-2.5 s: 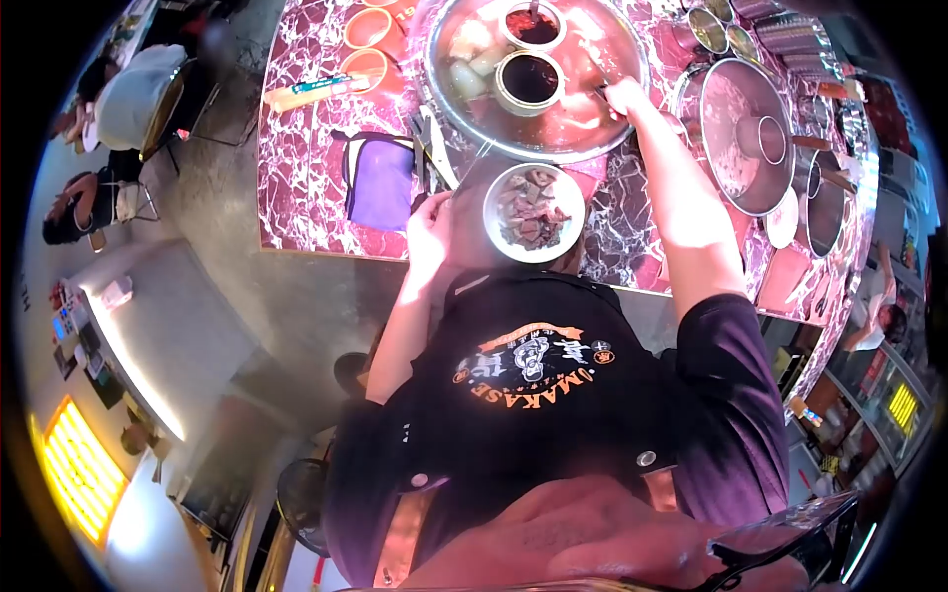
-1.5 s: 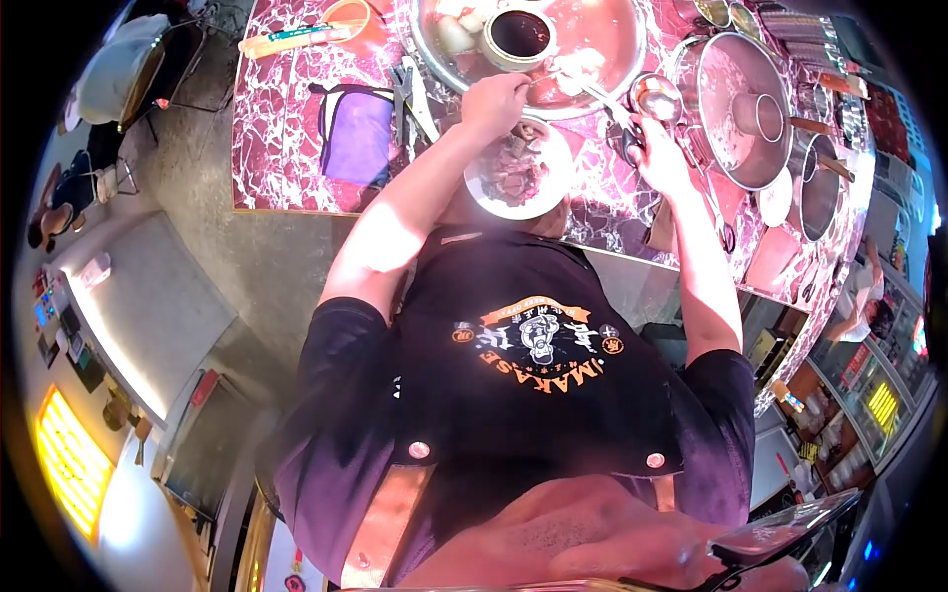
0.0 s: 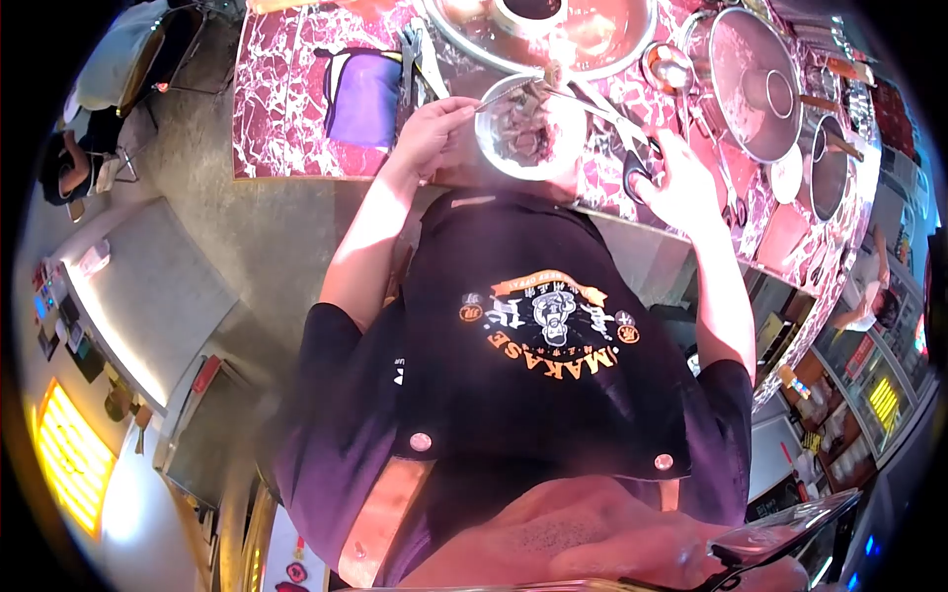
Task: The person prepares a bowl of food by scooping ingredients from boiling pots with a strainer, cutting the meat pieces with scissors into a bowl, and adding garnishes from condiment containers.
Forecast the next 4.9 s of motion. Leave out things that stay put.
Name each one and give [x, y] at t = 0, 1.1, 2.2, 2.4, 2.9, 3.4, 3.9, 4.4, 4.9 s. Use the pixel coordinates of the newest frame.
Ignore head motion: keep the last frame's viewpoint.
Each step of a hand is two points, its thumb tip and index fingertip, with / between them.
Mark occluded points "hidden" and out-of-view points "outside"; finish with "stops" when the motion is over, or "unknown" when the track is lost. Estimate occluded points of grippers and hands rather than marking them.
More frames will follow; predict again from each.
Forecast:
white bowl of meat pieces: [529, 127] [529, 127] [529, 127] [529, 127] [532, 126] [544, 139] [536, 131] [529, 124] [655, 162]
black-handled scissors: [622, 141] [608, 192] [620, 185] [609, 189] [649, 239] [691, 285] [681, 268] [608, 183] [690, 233]
metal tongs: [504, 95] [501, 155] [457, 104] [458, 101] [474, 88] hidden hidden hidden hidden
left hand: [473, 111]/[483, 108] [476, 173]/[486, 169] [449, 149]/[451, 144] [459, 138]/[458, 135] [495, 154]/[488, 138] [492, 166]/[491, 163] [470, 119]/[471, 112] [449, 134]/[456, 123] [513, 171]/[508, 155]
right hand: [638, 180]/[652, 137] [617, 230]/[626, 189] [622, 211]/[631, 182] [614, 219]/[620, 191] [647, 249]/[653, 231] [685, 301]/[691, 286] [676, 284]/[682, 267] [627, 223]/[629, 186] [682, 250]/[690, 227]

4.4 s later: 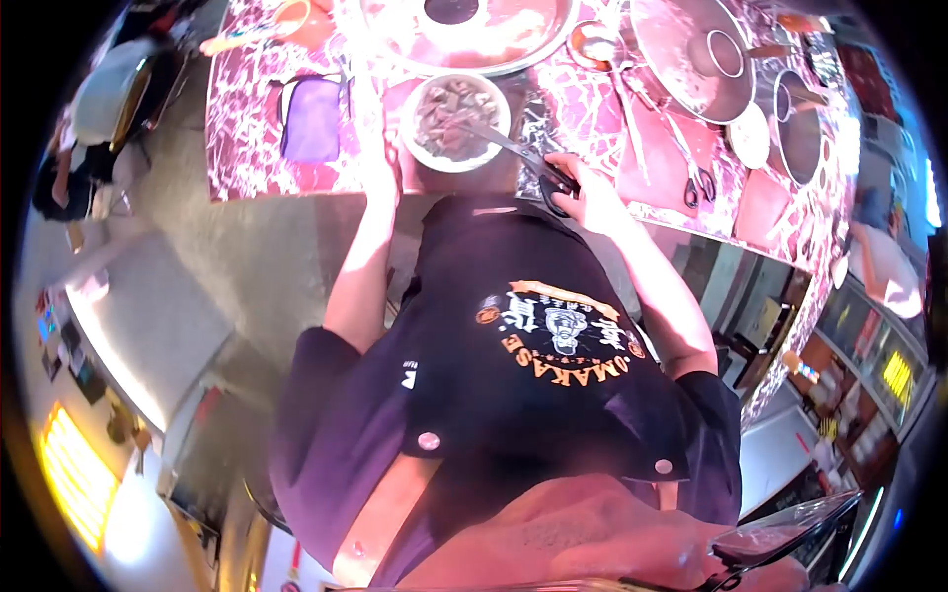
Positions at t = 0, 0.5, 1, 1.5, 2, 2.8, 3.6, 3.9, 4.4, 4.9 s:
white bowl of meat pieces: [455, 120] [583, 134] [690, 164] [789, 237] [797, 235] stops
black-handled scissors: [530, 160] [645, 208] [745, 297] [795, 307] [829, 240] [842, 226] [840, 220] [837, 220] [838, 231] [834, 227]
metal tongs: hidden hidden hidden [795, 223] [795, 223] [802, 199] [813, 204] [816, 210] [805, 200] [807, 201]
left hand: [382, 140]/[390, 131] [442, 166]/[436, 152] [658, 175]/[660, 167] [779, 231]/[783, 223] [790, 230]/[787, 219] [816, 215]/[817, 210] [829, 221]/[826, 217] [832, 224]/[831, 224] [821, 214]/[818, 210] [824, 217]/[820, 211]
right hand: [557, 197]/[554, 159] [639, 227]/[644, 201] [734, 315]/[746, 302] [787, 318]/[794, 311] [829, 248]/[829, 245] [847, 234]/[845, 229] [843, 228]/[842, 224] [843, 225]/[840, 220] [840, 245]/[842, 231] [836, 241]/[836, 229]

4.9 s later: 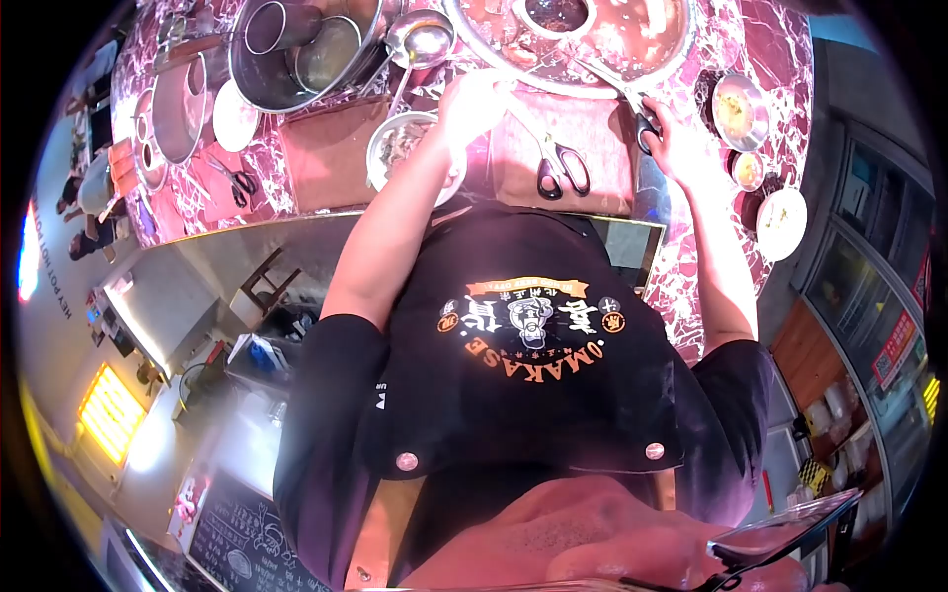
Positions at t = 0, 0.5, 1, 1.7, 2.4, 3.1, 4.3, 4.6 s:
black-handled scissors: [630, 98] [632, 101] [632, 101] [608, 103] [544, 122] [449, 189] [581, 196] [617, 143]
metal tongs: [530, 71] [524, 82] [534, 80] [547, 83] [420, 136] [386, 189] [434, 188] [484, 130]
left hand: [504, 86]/[507, 77] [501, 101]/[506, 90] [508, 110]/[513, 98] [541, 101]/[546, 93] [417, 157]/[428, 143] [371, 208]/[384, 196] [427, 218]/[438, 220] [539, 161]/[543, 161]
right hand: [651, 134]/[653, 102] [652, 136]/[652, 102] [655, 139]/[655, 104] [625, 139]/[628, 103] [575, 161]/[561, 108] [458, 233]/[449, 190] [562, 221]/[579, 204] [609, 174]/[622, 154]

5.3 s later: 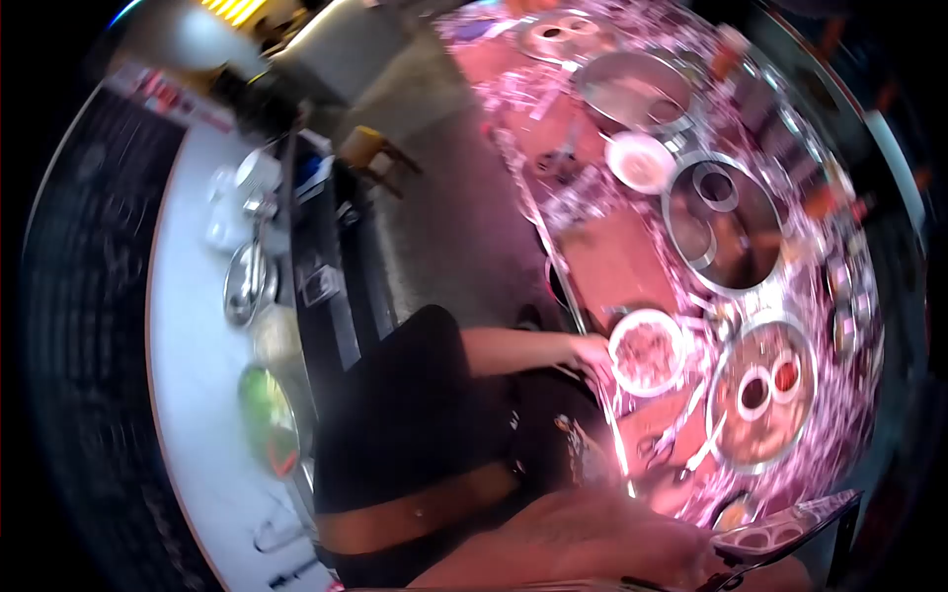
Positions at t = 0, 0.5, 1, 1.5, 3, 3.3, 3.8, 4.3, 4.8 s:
white bowl of meat pieces: [646, 352] [619, 303] [521, 141] [532, 58] [612, 32] [612, 30] [629, 29] [624, 29] [608, 24]
small metal garnish tongs: hidden hidden hidden [695, 84] [654, 34] [675, 57] [668, 18] [693, 52] [640, 6]
left hand: [613, 368]/[621, 365] [578, 302]/[586, 305] [492, 152]/[506, 146] [503, 71]/[511, 68] [596, 37]/[601, 38] [595, 36]/[601, 37] [612, 35]/[618, 39] [607, 36]/[613, 37] [591, 33]/[599, 32]
right hand: [678, 477]/[692, 475] [721, 365]/[748, 368] [623, 81]/[631, 71] [695, 87]/[708, 95] [668, 35]/[673, 41] [672, 60]/[677, 64] [678, 20]/[685, 24] [696, 50]/[702, 56] [652, 10]/[659, 13]

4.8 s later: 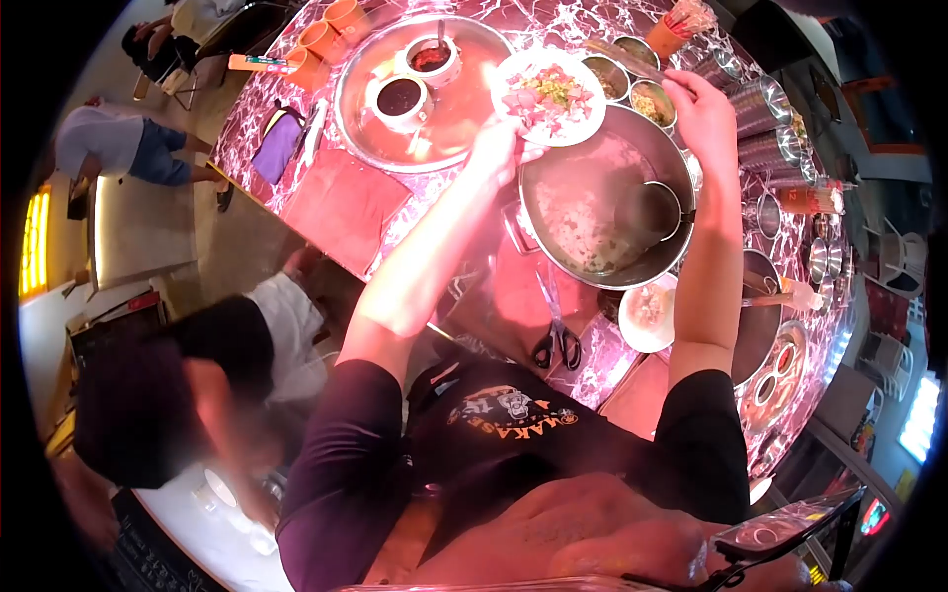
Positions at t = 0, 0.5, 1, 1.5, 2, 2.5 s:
white bowl of meat pieces: [548, 96] [487, 252] [563, 387] [650, 410] [662, 406] [663, 410]
wooden-handled ladle: [770, 300] [770, 300] [770, 300] [770, 300] [775, 295] [738, 443]
left hand: [523, 128]/[525, 105] [453, 284]/[462, 264] [522, 382]/[534, 367] [620, 407]/[627, 391] [632, 408]/[636, 387] [492, 386]/[497, 383]
right hand: [666, 82]/[668, 74] [609, 169]/[615, 149] [700, 435]/[710, 429] [790, 332]/[800, 341] [801, 291]/[802, 297] [752, 435]/[756, 430]

